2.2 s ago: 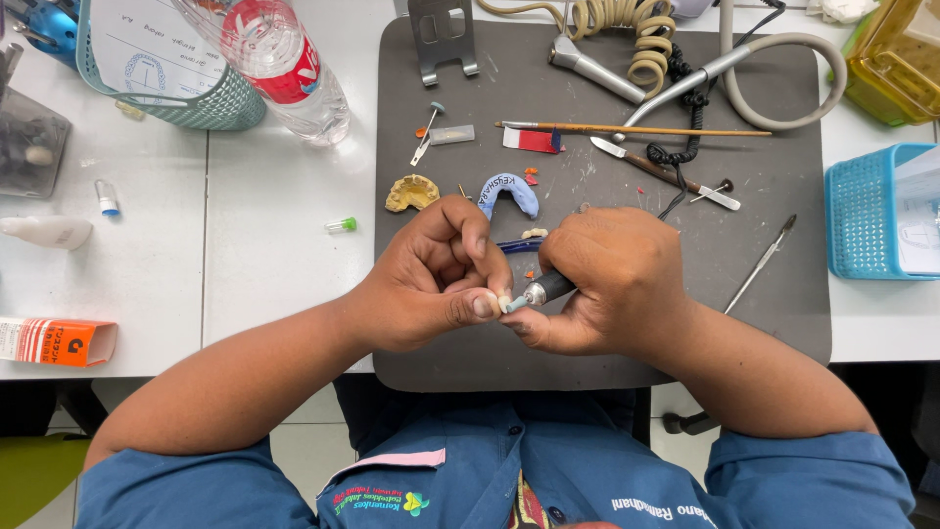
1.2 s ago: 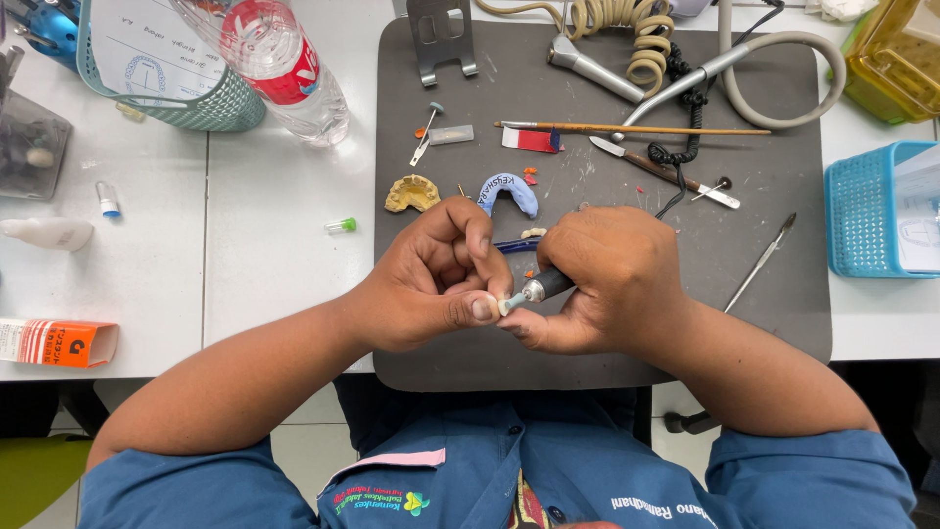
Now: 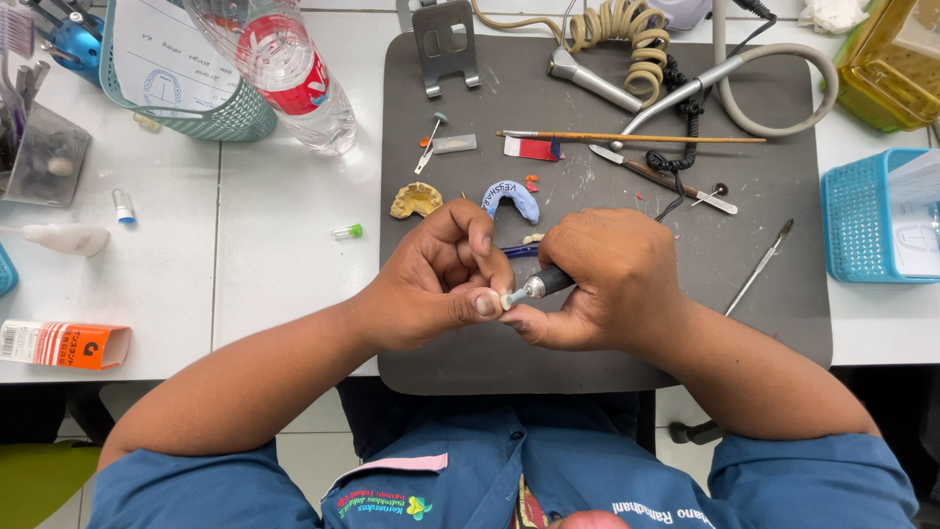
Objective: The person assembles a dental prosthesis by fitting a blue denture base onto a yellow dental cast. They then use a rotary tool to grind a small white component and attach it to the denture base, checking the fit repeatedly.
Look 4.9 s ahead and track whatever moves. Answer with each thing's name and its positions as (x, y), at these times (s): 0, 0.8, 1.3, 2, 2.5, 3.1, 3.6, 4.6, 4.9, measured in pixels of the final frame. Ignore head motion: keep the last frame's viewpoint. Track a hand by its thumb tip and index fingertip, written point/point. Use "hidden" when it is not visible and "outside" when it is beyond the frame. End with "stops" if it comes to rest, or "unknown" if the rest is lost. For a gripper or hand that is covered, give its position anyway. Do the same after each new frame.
black rotary handpiece: (555, 278) (555, 282) (553, 279) (576, 284) (556, 288) (548, 277) (593, 157) (620, 201) (620, 201)
small white dental crown: (505, 301) (505, 300) (504, 298) (472, 264) (501, 252) (487, 219) (409, 148) (485, 206) (492, 216)
left hand: (489, 300)/(478, 252) (487, 302)/(476, 252) (485, 300)/(474, 251) (452, 262)/(470, 216) (490, 250)/(497, 225) (475, 221)/(478, 210) (398, 151)/(394, 141) (482, 219)/(485, 191) (490, 229)/(488, 186)
right hand: (498, 321)/(555, 270) (498, 320)/(559, 277) (499, 315)/(557, 273) (511, 283)/(536, 238) (503, 266)/(513, 244) (502, 251)/(496, 225) (587, 164)/(591, 124) (501, 227)/(496, 201) (500, 233)/(501, 218)

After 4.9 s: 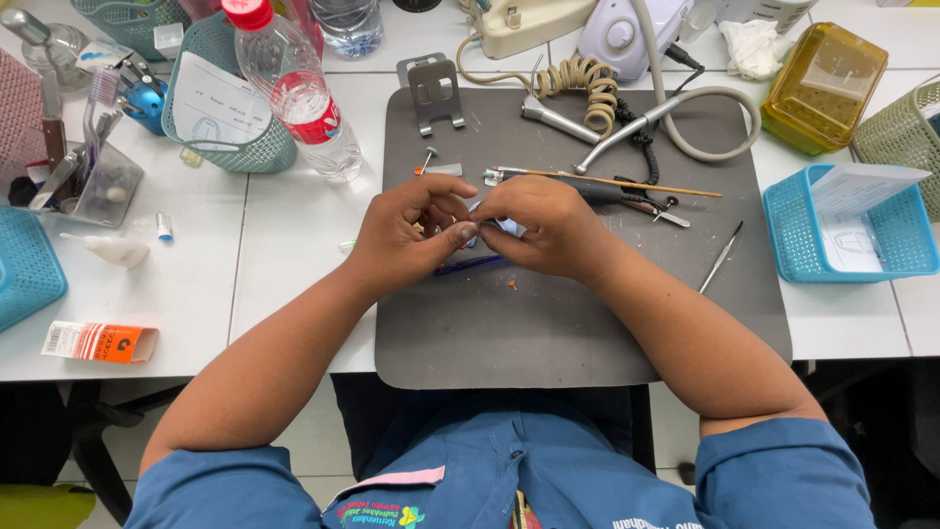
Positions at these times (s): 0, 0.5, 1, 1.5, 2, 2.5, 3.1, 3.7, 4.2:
small white dental crown: (473, 217) (551, 148) (501, 205) (465, 217) (465, 218) (477, 230) (467, 222) (458, 215) (446, 202)
yellow dental cast: (417, 228) (412, 211) (452, 206) (453, 231) (456, 230) (474, 242) (474, 250) (465, 237) (463, 219)
left hand: (472, 230)/(469, 195) (414, 230)/(416, 201) (455, 224)/(456, 199) (463, 240)/(478, 212) (461, 242)/(477, 205) (466, 250)/(483, 203) (467, 261)/(482, 209) (440, 210)/(491, 211) (431, 203)/(484, 191)
right hand: (481, 232)/(480, 217) (553, 144)/(557, 138) (509, 203)/(507, 192) (471, 229)/(465, 214) (476, 231)/(470, 214) (480, 244)/(487, 227) (479, 248)/(483, 238) (485, 231)/(477, 203) (475, 232)/(495, 191)

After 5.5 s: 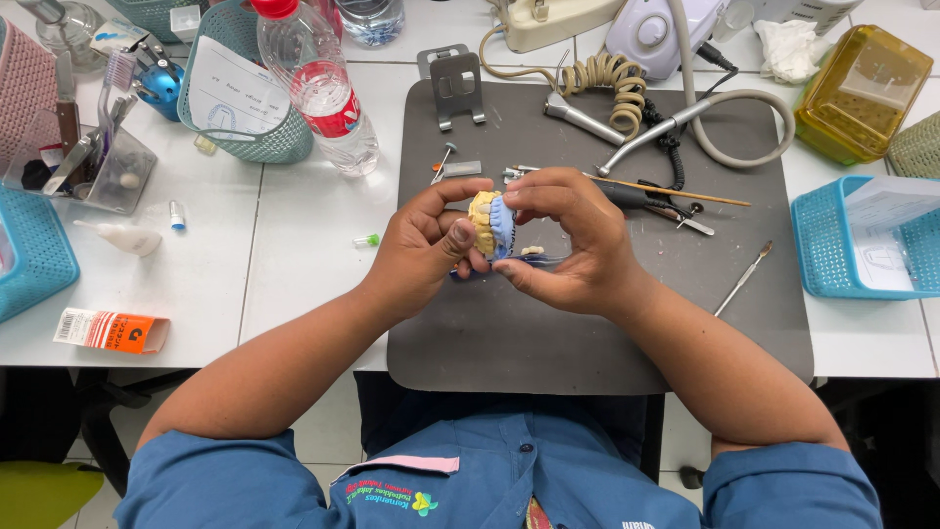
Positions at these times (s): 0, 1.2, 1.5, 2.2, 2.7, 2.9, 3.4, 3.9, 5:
small white dental crown: (483, 209) hidden hidden hidden (486, 270) (507, 275) (635, 234) (633, 241) (623, 253)
yellow dental cast: (480, 220) (488, 211) (475, 226) (474, 255) (478, 269) (496, 275) (607, 232) (602, 238) (594, 248)
blue dental arch model: (502, 226) (501, 231) (484, 243) (481, 274) (482, 291) (500, 302) (606, 278) (602, 278) (598, 290)
left hand: (468, 224)/(489, 188) (478, 228)/(490, 186) (492, 262)/(494, 200) (490, 295)/(497, 241) (487, 310)/(501, 250) (513, 320)/(532, 248) (614, 318)/(585, 211) (605, 323)/(592, 221) (589, 333)/(571, 240)
right hand: (499, 269)/(511, 197) (491, 271)/(506, 222) (501, 259)/(509, 233) (499, 294)/(515, 268) (498, 306)/(517, 288) (517, 317)/(538, 265) (609, 345)/(653, 256) (630, 344)/(663, 269) (620, 347)/(652, 273)

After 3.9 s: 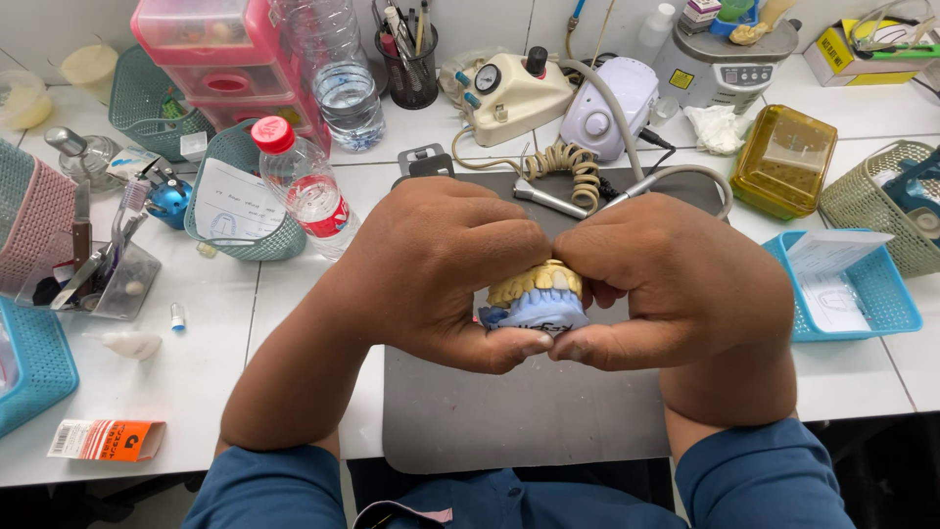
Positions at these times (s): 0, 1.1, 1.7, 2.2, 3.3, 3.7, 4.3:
small white dental crown: (560, 281) (556, 292) (555, 296) (533, 199) (502, 208) stops
yellow dental cast: (536, 281) (533, 290) (532, 296) (520, 197) (504, 200) stops
blue dental arch model: (538, 312) (538, 322) (537, 326) (533, 232) (543, 231) (534, 227) (531, 231)
left hand: (544, 348)/(526, 268) (537, 360)/(512, 284) (538, 365)/(527, 283) (549, 267)/(516, 169) (471, 236)/(505, 142) (476, 230)/(503, 158) (486, 238)/(499, 174)
right hand: (567, 364)/(593, 303) (564, 370)/(585, 307) (566, 371)/(582, 312) (542, 237)/(580, 224) (493, 294)/(574, 252) (485, 287)/(557, 238) (481, 280)/(550, 247)

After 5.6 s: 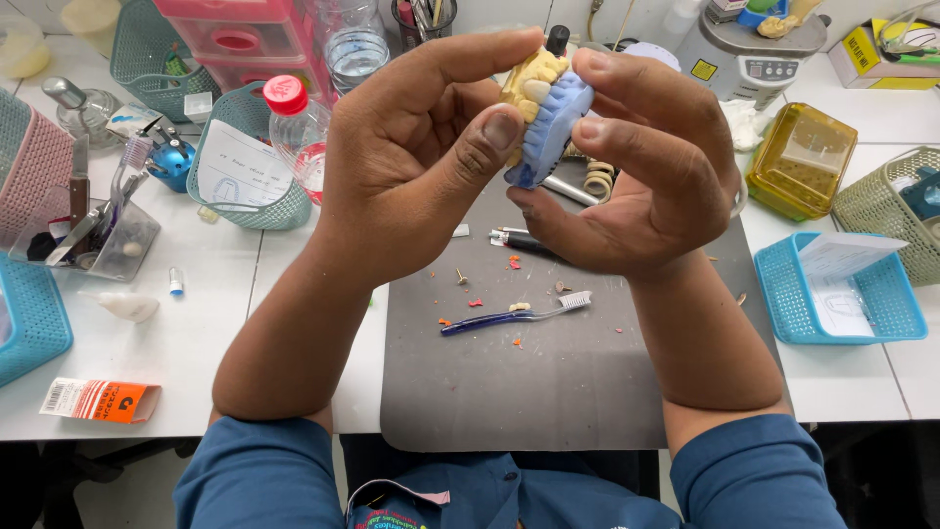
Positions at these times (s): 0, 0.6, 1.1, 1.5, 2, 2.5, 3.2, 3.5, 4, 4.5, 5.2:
yellow dental cast: (530, 85) (532, 81) (536, 88) (529, 85) (310, 126) (231, 141) (263, 128) (255, 135) stops
blue dental arch model: (552, 128) (557, 120) (561, 126) (551, 125) (188, 109) (249, 147) (251, 169) (252, 179) stops
small brown polishing bur: (461, 278) (461, 278) (461, 278) (461, 278) (461, 278) (461, 278) (461, 278) (461, 278) (484, 260) (504, 244) (488, 239)
left hand: (512, 125)/(519, 56) (517, 123)/(519, 53) (522, 131)/(524, 57) (537, 141)/(512, 43) (231, 126)/(203, 112) (258, 165)/(229, 134) (251, 160)/(230, 164) (246, 158)/(232, 157) (509, 285)/(509, 270) (502, 256)/(495, 240) (488, 248)/(483, 231)
right hand: (511, 188)/(583, 119) (517, 181)/(595, 118) (518, 187)/(598, 127) (504, 185)/(585, 126) (571, 207)/(604, 136) (683, 233)/(711, 192) (728, 265)/(735, 259) (657, 293)/(655, 276) (547, 275)/(554, 264) (528, 234)/(531, 222) (528, 253)/(532, 221)

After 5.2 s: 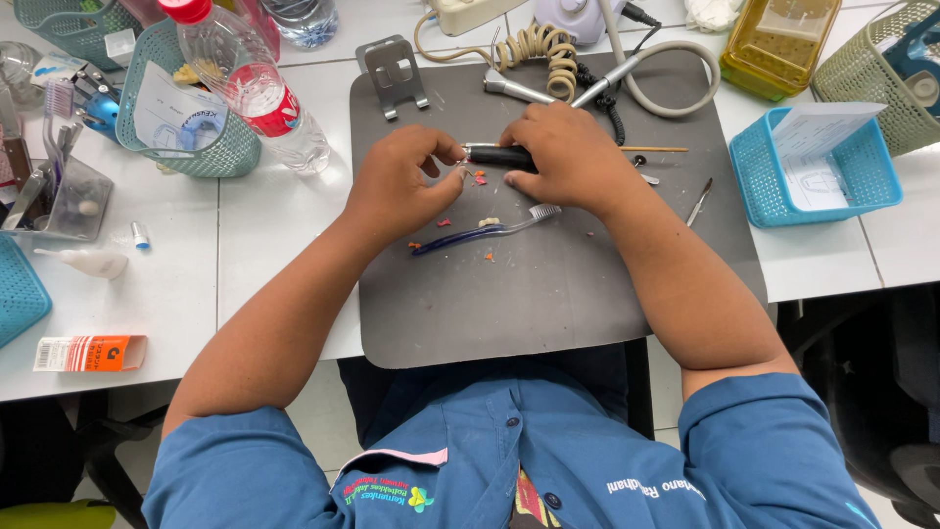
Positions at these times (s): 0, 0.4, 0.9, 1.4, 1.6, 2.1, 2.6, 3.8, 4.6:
black rotary handpiece: (507, 156) (497, 143) (458, 166) (422, 228) (437, 252) (403, 187) (392, 182) (376, 180) (385, 183)
wooden-handled paintbrush: (643, 148) (643, 148) (643, 148) (643, 148) (643, 148) (643, 148) (643, 148) (508, 156) (675, 23)
red and blue articulating paper: hidden (474, 156) hidden hidden hidden (487, 170) stops
left hand: (464, 177)/(457, 159) (453, 195)/(447, 182) (503, 194)/(487, 117) (482, 206)/(497, 144) (502, 253)/(544, 202) (392, 144)/(440, 153) (396, 136)/(445, 153) (381, 137)/(421, 150) (389, 139)/(428, 153)
right hand: (508, 179)/(508, 143) (507, 159)/(515, 133) (481, 188)/(497, 136) (466, 221)/(475, 202) (484, 253)/(460, 234) (593, 50)/(584, 20) (604, 29)/outside (591, 137)/(594, 130) (678, 41)/(675, 25)

